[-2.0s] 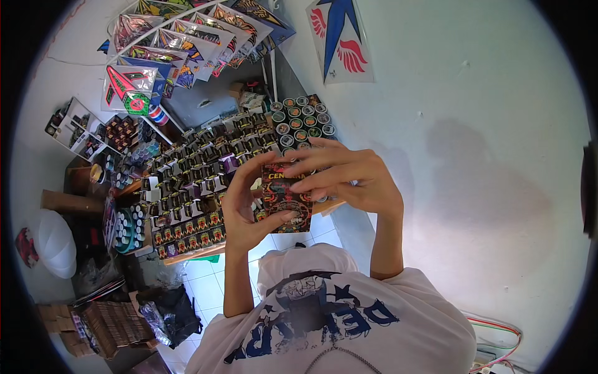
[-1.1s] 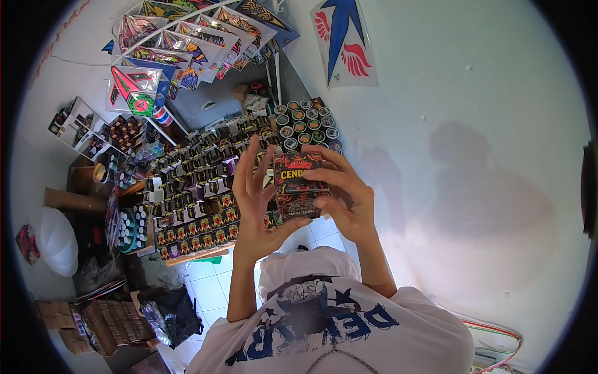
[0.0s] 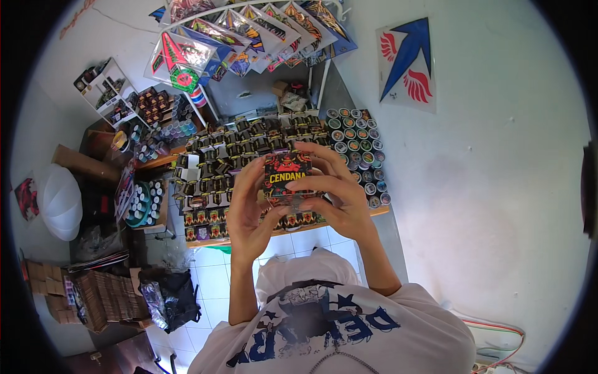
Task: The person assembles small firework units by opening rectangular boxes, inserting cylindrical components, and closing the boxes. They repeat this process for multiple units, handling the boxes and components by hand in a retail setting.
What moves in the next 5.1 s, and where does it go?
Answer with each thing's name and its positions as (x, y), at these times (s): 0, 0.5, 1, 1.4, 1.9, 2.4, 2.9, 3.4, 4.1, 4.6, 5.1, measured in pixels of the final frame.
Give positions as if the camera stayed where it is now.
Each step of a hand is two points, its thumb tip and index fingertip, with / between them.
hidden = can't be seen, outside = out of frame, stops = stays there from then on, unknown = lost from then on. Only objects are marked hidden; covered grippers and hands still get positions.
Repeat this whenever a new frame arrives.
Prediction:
red and black Cendana box: (287, 178) (235, 198) (245, 196) (250, 193) (254, 193) (255, 192) (256, 195) hidden hidden hidden hidden
black box with yellow lettering and white interior: hidden hidden hidden hidden hidden hidden (252, 202) (239, 198) (220, 213) (217, 229) (198, 230)
left hand: (289, 208)/(265, 162) (239, 221)/(229, 200) (240, 213)/(236, 190) (243, 218)/(242, 201) (247, 216)/(247, 201) (252, 213)/(252, 199) (257, 211)/(255, 202) (243, 215)/(242, 206) (226, 237)/(197, 200) (215, 258)/(197, 244) (210, 264)/(162, 213)
right hand: (297, 209)/(289, 186) (247, 222)/(236, 202) (250, 210)/(246, 197) (254, 205)/(253, 196) (259, 205)/(255, 196) (261, 203)/(254, 192) (261, 203)/(258, 195) (247, 195)/(242, 189) (219, 196)/(215, 187) (223, 262)/(231, 208) (210, 263)/(211, 215)

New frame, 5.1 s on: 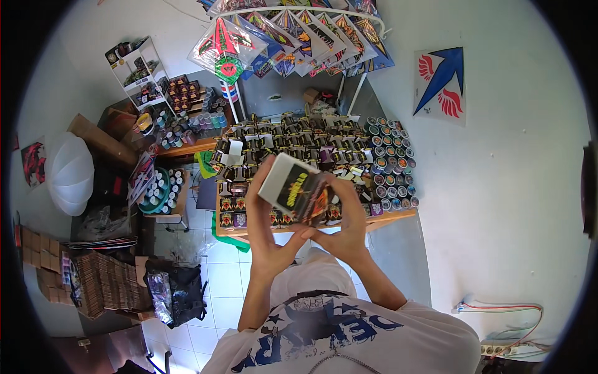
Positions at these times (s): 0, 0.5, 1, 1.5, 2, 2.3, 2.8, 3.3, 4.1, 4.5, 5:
black box with yellow lettering and white interior: (296, 191) (288, 208) (286, 212) (294, 213) (288, 213) (302, 224) (310, 238) (320, 249) (353, 217) (357, 199) (337, 203)
left hand: (314, 223)/(264, 166) (303, 225)/(280, 189) (299, 226)/(275, 189) (310, 236)/(294, 191) (303, 236)/(281, 187) (310, 244)/(296, 197) (305, 261)/(307, 211) (316, 269)/(319, 219) (364, 239)/(350, 195) (370, 212)/(353, 179) (347, 209)/(331, 188)
right hand: (297, 229)/(319, 175) (304, 220)/(294, 198) (305, 223)/(301, 207) (301, 233)/(301, 223) (308, 223)/(318, 217) (319, 219)/(330, 219) (318, 219)/(321, 206) (316, 233)/(314, 221) (364, 209)/(360, 196) (367, 188)/(364, 181) (341, 186)/(344, 179)

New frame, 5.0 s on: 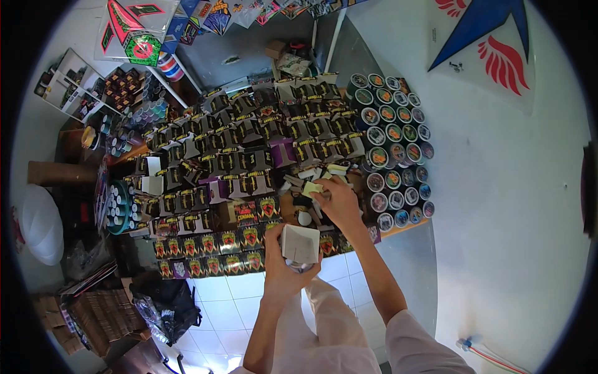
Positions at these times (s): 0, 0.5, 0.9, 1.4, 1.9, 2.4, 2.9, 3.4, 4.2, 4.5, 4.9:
black box with yellow lettering and white interior: (301, 246) (297, 237) (296, 230) (298, 225) (297, 227) (295, 229) (294, 237) (295, 237) stops
printed sticker with yellow backing: (312, 190) (310, 196) (312, 195) (296, 207) (293, 206) (296, 212) (290, 235) (291, 234) (293, 232) (293, 229) hidden
small white packet: hidden hidden hidden hidden hidden hidden hidden (329, 200) (305, 204) (297, 221) (298, 229)
left hand: (318, 257)/(287, 226) (316, 247)/(285, 219) (318, 239)/(285, 214) (318, 236)/(286, 209) (318, 238)/(285, 211) (317, 240)/(283, 213) (313, 247)/(282, 222) (315, 248)/(285, 222) (315, 245)/(287, 219) (321, 245)/(290, 214) (321, 250)/(291, 217)
right hand: (314, 196)/(317, 184) (315, 197)/(317, 191) (315, 199)/(310, 179) (302, 212)/(301, 202) (309, 211)/(301, 203) (304, 210)/(297, 200) (328, 195)/(323, 188) (328, 198)/(324, 192) (308, 212)/(310, 198) (308, 226)/(307, 221) (310, 237)/(306, 224)

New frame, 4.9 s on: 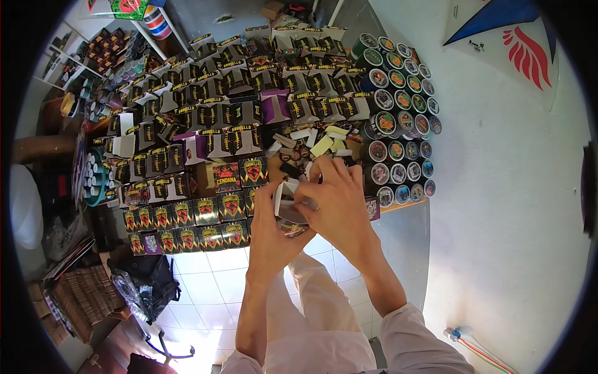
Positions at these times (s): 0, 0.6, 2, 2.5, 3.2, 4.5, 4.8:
black box with yellow lettering and white interior: (291, 206) (306, 221) (286, 217) stops
small white packet: (290, 198) hidden (285, 216) (286, 214) (289, 214) (281, 211) (285, 211)
pale yellow square card: hidden hidden hidden (303, 158) (303, 158) (316, 177) (319, 180)
left hand: (316, 225)/(282, 182) (326, 242)/(304, 195) (300, 231)/(278, 194) (300, 230)/(279, 192) (304, 232)/(282, 192) (301, 229)/(276, 191) (302, 228)/(278, 187)
right hand: (303, 208)/(300, 192) (320, 213)/(292, 168) (329, 177)/(336, 169) (329, 183)/(333, 171) (335, 163)/(335, 150) (333, 179)/(329, 169) (318, 157)/(323, 143)

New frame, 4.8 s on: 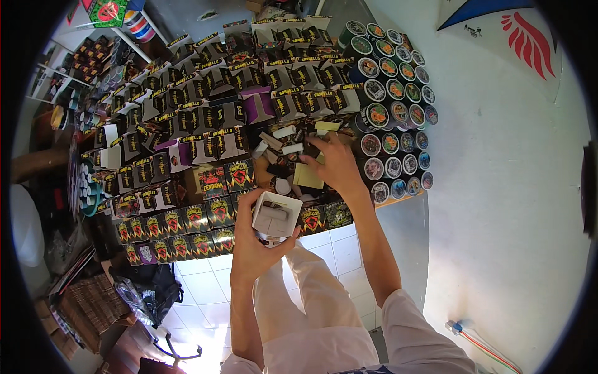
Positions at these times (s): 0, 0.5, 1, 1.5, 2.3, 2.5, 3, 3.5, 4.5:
black box with yellow lettering and white interior: (277, 217) (280, 216) (275, 219) (277, 314) outside outside outside outside (394, 226)
printed sticker with yellow backing: (274, 206) (277, 204) (272, 207) (273, 306) outside outside hidden hidden hidden
small white packet: (275, 214) (278, 213) (273, 217) (274, 315) outside outside hidden hidden hidden
round black disc: hidden (300, 142) (317, 142) (369, 356) hidden hidden outside outside (392, 235)
left hand: (293, 231)/(266, 191) (298, 232)/(270, 190) (293, 236)/(265, 193) (303, 329)/(265, 289) outside outside outside outside (409, 248)/(397, 182)
right hand: (308, 153)/(313, 138) (296, 147)/(302, 136) (322, 152)/(314, 138) (352, 364)/(360, 326) unknown

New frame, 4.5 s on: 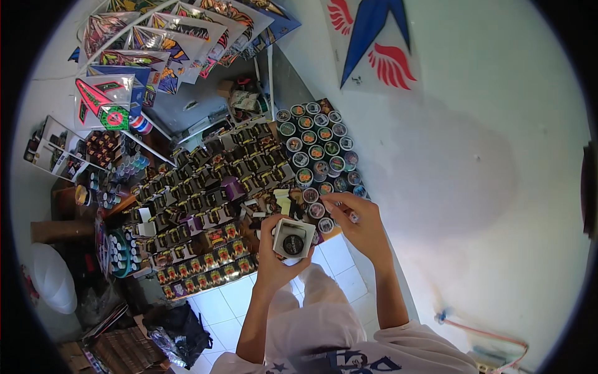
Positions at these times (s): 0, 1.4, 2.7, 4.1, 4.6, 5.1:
black box with yellow lettering and white interior: (293, 239) (268, 240) (222, 367) (217, 350) stops
round black disc: (293, 244) (270, 251) hidden hidden hidden hidden
spool with green and orange label: hidden (284, 209) outside (213, 373) (213, 366) (211, 365)
left hand: (312, 251)/(286, 218) (292, 252)/(256, 218) outside/(204, 339) (251, 347)/(182, 340) (247, 344)/(180, 330) (249, 351)/(179, 330)
right hand: (327, 206)/(325, 196) (295, 231)/(284, 171) outside (217, 369)/(209, 366) (218, 364)/(217, 361) (218, 360)/(217, 357)

